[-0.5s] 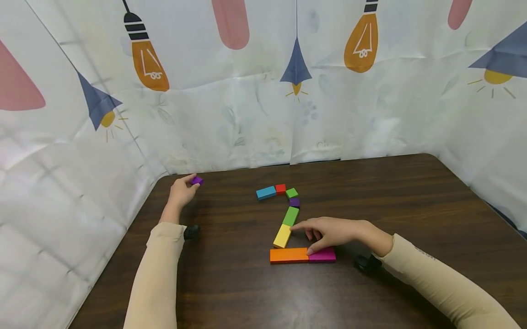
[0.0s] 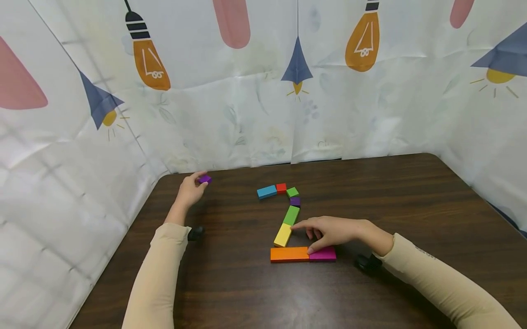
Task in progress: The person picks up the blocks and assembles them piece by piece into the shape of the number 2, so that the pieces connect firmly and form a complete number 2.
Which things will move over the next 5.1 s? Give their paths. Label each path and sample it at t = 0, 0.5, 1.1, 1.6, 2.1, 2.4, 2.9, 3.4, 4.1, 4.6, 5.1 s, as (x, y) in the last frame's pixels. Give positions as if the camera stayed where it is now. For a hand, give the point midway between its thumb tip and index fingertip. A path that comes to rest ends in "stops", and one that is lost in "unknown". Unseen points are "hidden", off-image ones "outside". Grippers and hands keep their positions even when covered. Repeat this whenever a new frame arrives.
small bright purple block: (205, 179) (214, 181) (226, 181) (233, 182) (238, 185) (241, 188) (245, 191) (249, 195) stops
left hand: (196, 177) (205, 179) (217, 179) (224, 181) (229, 183) (232, 187) (239, 191) (242, 194) (243, 196) stops

